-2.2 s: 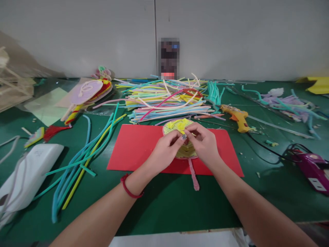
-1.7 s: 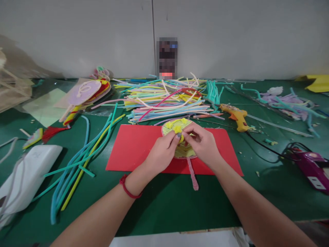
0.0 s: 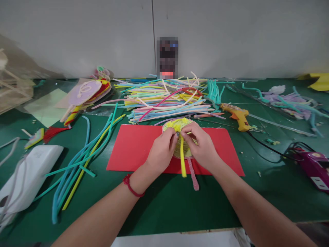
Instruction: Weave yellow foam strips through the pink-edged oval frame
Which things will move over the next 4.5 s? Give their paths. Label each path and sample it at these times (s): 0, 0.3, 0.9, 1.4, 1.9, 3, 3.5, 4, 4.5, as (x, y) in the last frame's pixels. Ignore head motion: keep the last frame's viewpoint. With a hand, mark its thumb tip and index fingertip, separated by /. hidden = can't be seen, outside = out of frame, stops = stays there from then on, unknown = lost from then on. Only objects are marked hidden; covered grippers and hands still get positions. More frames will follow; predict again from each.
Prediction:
yellow pipe cleaner strip with a folded end: (181, 139) (182, 140) (182, 137) (180, 136) (179, 134) stops
left hand: (176, 135)/(175, 141) (175, 134)/(175, 139) (172, 129)/(174, 139) (175, 131)/(173, 135) (175, 130)/(175, 135) (176, 135)/(178, 131) (177, 134)/(176, 130) (175, 132)/(174, 130) (175, 134)/(179, 138)
right hand: (183, 133)/(182, 138) (180, 134)/(180, 136) (180, 134)/(183, 134) (179, 134)/(180, 135) (182, 134)/(182, 134) (182, 133)/(183, 135) (182, 133)/(183, 135) (183, 131)/(184, 131) (182, 132)/(182, 133)

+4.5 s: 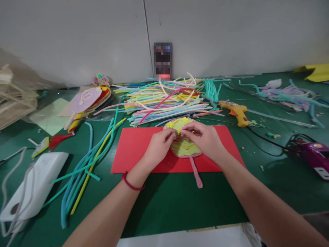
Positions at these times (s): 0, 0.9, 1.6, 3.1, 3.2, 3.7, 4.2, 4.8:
left hand: (176, 134)/(180, 137) (173, 131)/(177, 136) (176, 132)/(179, 136) (175, 132)/(177, 129) (176, 132)/(177, 130) (178, 133)/(179, 133) (176, 131)/(180, 132) (174, 131)/(176, 129)

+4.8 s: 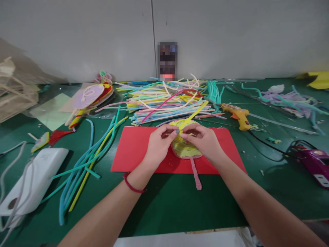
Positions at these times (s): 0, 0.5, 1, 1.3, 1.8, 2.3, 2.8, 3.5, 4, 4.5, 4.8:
yellow pipe cleaner strip with a folded end: (181, 128) (182, 129) (178, 128) (177, 132) (177, 131) (176, 132) (179, 132) (178, 130) (188, 123) (186, 132) (191, 133)
left hand: (176, 131)/(179, 130) (180, 135)/(182, 130) (180, 134)/(177, 131) (182, 136)/(179, 132) (180, 135)/(177, 131) (179, 134)/(177, 131) (180, 134)/(178, 134) (176, 130)/(178, 128) (160, 117)/(182, 120) (178, 132)/(182, 131) (185, 131)/(183, 137)
right hand: (180, 135)/(183, 133) (181, 136)/(183, 135) (180, 138)/(181, 135) (182, 136)/(183, 134) (182, 136)/(185, 135) (183, 135)/(182, 128) (184, 132)/(184, 135) (182, 133)/(186, 137) (198, 130)/(191, 130) (202, 133)/(197, 132) (202, 130)/(197, 130)

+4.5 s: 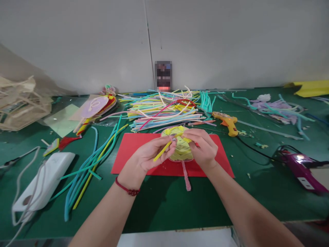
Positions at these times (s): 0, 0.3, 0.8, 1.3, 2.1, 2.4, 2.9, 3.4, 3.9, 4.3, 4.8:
yellow pipe cleaner strip with a folded end: (176, 139) (179, 139) (182, 134) (180, 132) (180, 136) (178, 131) (177, 132) (177, 129) (177, 131) stops
left hand: (170, 139)/(172, 137) (175, 137)/(172, 143) (180, 137)/(179, 145) (177, 140)/(179, 141) (174, 140)/(177, 143) (172, 136)/(176, 136) (171, 137)/(175, 139) (173, 135)/(173, 140) (173, 136)/(174, 139) (174, 135)/(174, 140) (173, 135)/(172, 139)
right hand: (189, 139)/(183, 138) (190, 137)/(183, 137) (183, 133)/(185, 137) (179, 135)/(182, 139) (178, 134)/(180, 139) (178, 134)/(178, 132) (178, 135)/(178, 134) (178, 134)/(178, 131) (177, 136)/(178, 133) (177, 137)/(178, 132) (176, 139)/(180, 133)

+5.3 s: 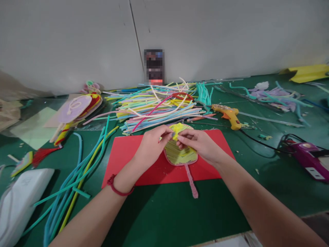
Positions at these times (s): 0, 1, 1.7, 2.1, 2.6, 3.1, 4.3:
yellow pipe cleaner strip with a folded end: (176, 134) (181, 136) (182, 139) (183, 141) (183, 141) (182, 138) (178, 133)
left hand: (172, 134)/(173, 137) (174, 138)/(178, 139) (175, 139)/(177, 141) (176, 141)/(178, 143) (175, 140)/(178, 142) (174, 139)/(177, 140) (171, 136)/(174, 135)
right hand: (177, 138)/(176, 139) (179, 136)/(176, 132) (180, 142)/(179, 138) (179, 144)/(181, 140) (179, 143)/(180, 139) (180, 138)/(180, 137) (180, 133)/(177, 136)

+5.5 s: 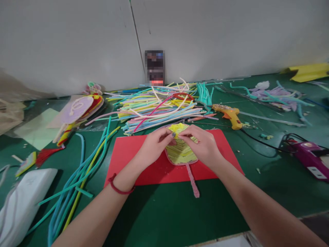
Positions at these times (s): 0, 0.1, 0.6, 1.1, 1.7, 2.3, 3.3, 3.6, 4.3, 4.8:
right hand: (181, 136)/(178, 139) (182, 136)/(178, 140) (180, 136)/(179, 138) (179, 139)/(180, 140) (179, 139)/(178, 136) (181, 134)/(182, 132) (182, 136)/(182, 135) (182, 140)/(182, 138) (182, 142)/(183, 141) (182, 137)/(182, 135)

